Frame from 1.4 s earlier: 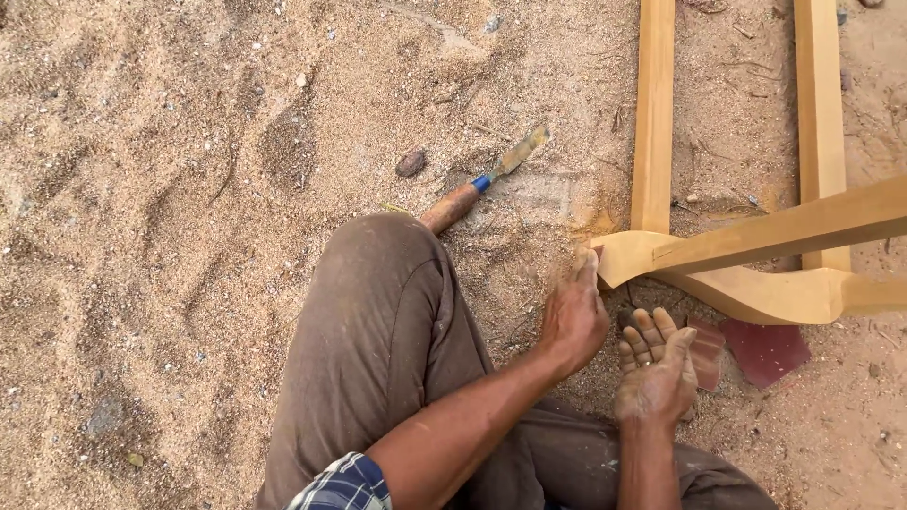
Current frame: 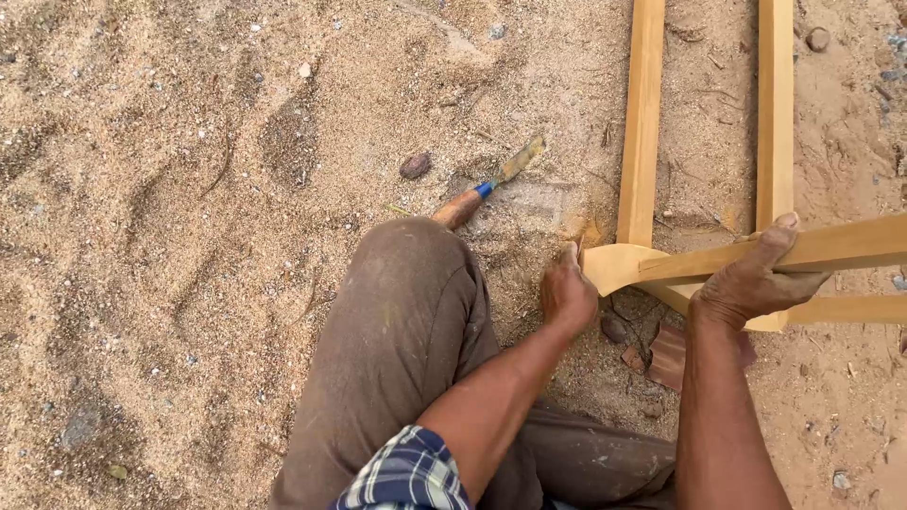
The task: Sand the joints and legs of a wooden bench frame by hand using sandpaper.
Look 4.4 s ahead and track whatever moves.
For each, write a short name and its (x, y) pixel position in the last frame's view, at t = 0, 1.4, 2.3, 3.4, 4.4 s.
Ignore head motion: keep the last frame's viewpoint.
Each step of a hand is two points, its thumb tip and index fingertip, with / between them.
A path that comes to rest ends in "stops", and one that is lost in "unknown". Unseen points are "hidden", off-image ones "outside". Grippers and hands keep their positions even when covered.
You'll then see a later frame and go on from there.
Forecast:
left hand: (578, 288)/(572, 249) (586, 278)/(587, 243) (585, 272)/(583, 235) (579, 288)/(581, 250) (577, 277)/(585, 239)
right hand: (787, 228)/(807, 235) (764, 257)/(878, 312) (888, 196)/outside (862, 214)/outside (848, 218)/outside

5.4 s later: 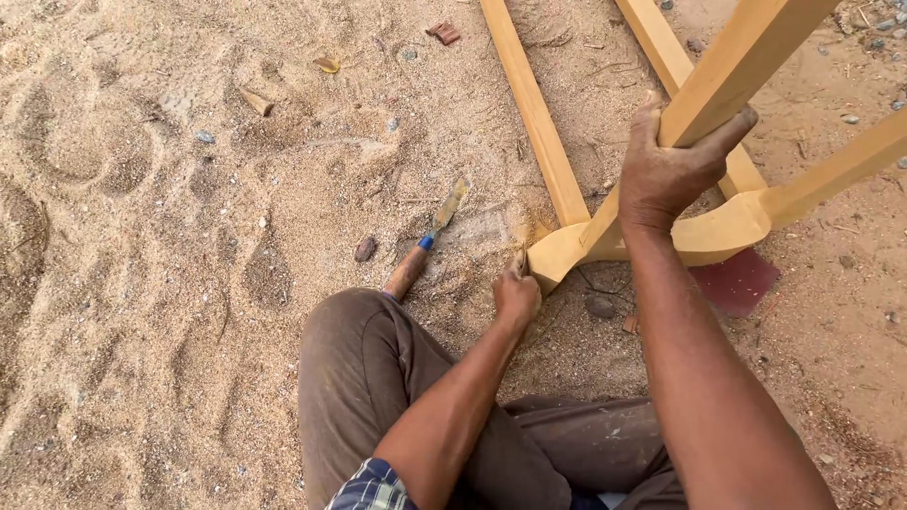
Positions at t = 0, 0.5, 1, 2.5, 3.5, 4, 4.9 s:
small folded piece of sandpaper: (524, 258) (526, 264) (521, 255) (527, 262) (526, 258) (532, 250) (542, 236)
left hand: (523, 288)/(517, 250) (523, 298)/(516, 256) (523, 283)/(515, 249) (523, 290)/(518, 253) (525, 285)/(520, 250) (540, 284)/(568, 253) (530, 246)/(542, 242)
right hand: (656, 116)/(752, 103) (661, 122)/(754, 111) (655, 123)/(746, 102) (663, 125)/(750, 106) (659, 125)/(756, 113) (655, 122)/(738, 101) (676, 146)/(769, 136)

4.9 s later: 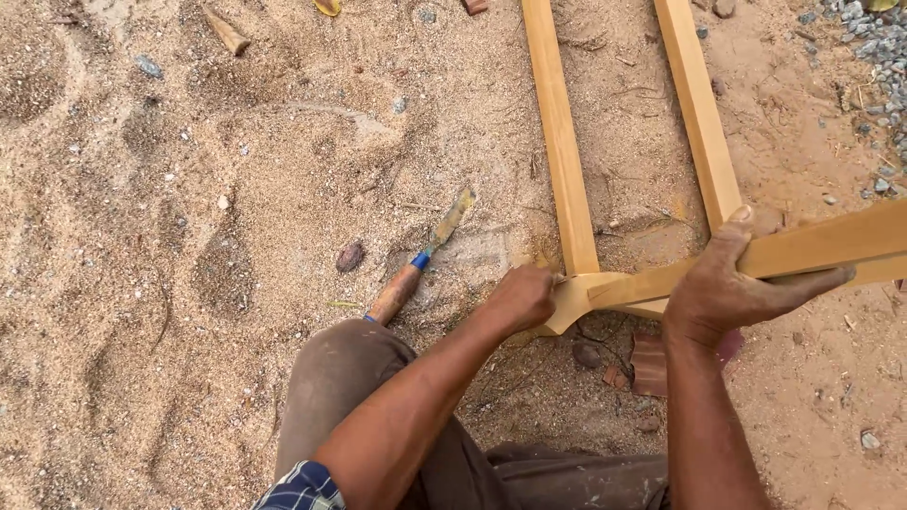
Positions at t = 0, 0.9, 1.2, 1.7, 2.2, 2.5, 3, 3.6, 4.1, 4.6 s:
small folded piece of sandpaper: (556, 282) hidden hidden (576, 273) (574, 269) (566, 270) (574, 262) hidden hidden (565, 277)
left hand: (542, 291)/(553, 286) (560, 281)/(559, 283) (554, 287)/(553, 289) (570, 271)/(566, 277) (575, 270)/(555, 288) (567, 264)/(551, 286) (573, 263)/(558, 286) (591, 260)/(564, 282) (564, 268)/(548, 288) (567, 262)/(549, 287)
right hand: (740, 247)/(844, 271) (737, 233)/(832, 248) (737, 235)/(830, 255) (731, 233)/(837, 266) (740, 235)/(844, 255) (730, 224)/(831, 252) (729, 233)/(829, 247) (738, 223)/(824, 242) (740, 219)/(822, 238) (752, 219)/(830, 238)

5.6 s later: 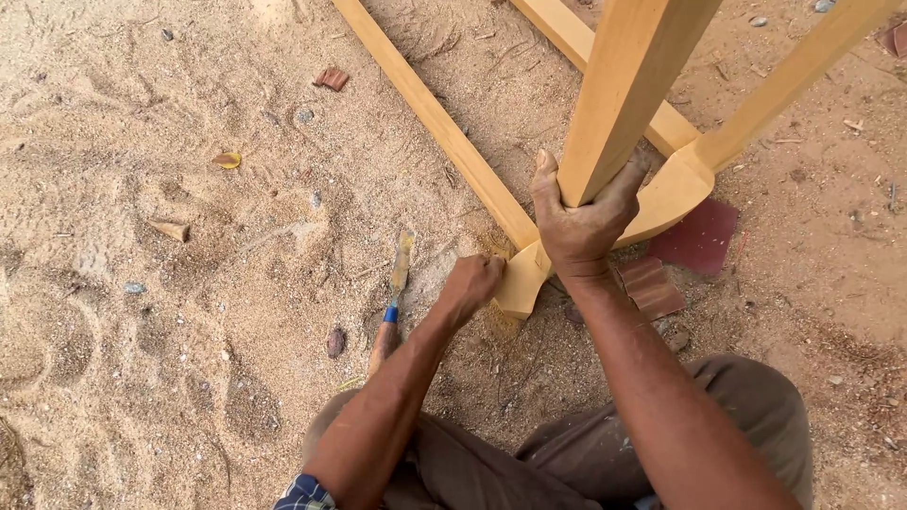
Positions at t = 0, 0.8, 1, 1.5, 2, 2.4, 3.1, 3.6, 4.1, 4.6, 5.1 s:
left hand: (496, 259)/(496, 286) (497, 258)/(496, 285) (499, 257)/(497, 283) (504, 250)/(503, 279) (510, 241)/(509, 268) (510, 235)/(506, 264) (512, 241)/(509, 266) (514, 245)/(509, 273) (516, 240)/(508, 267) stops
right hand: (543, 159)/(600, 149) (542, 158)/(604, 149) (545, 160)/(603, 148) (541, 159)/(605, 142) (542, 162)/(603, 147) (545, 163)/(608, 148) (544, 159)/(610, 141) (545, 162)/(611, 137) (547, 159)/(616, 136) (546, 165)/(607, 146) (551, 162)/(616, 139)

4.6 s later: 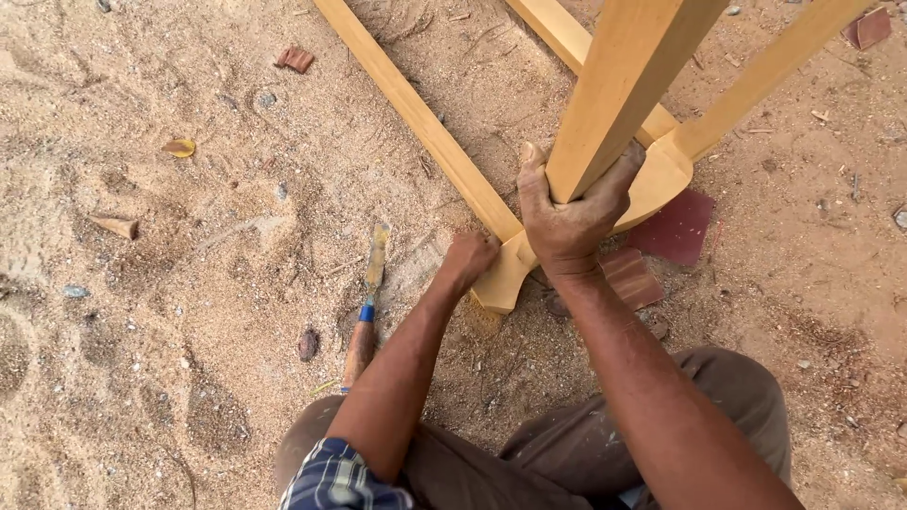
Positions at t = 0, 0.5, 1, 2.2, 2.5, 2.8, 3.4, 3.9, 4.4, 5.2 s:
left hand: (494, 232)/(488, 259) (496, 233)/(492, 259) (495, 233)/(487, 256) (492, 238)/(493, 261) (492, 238)/(492, 260) (492, 236)/(486, 261) (492, 244)/(485, 270) (492, 242)/(486, 269) (499, 243)/(493, 268) (478, 247)/(482, 270)
right hand: (530, 155)/(595, 136) (536, 152)/(604, 128) (538, 147)/(603, 130) (535, 153)/(600, 131) (537, 154)/(599, 135) (535, 151)/(602, 133) stops

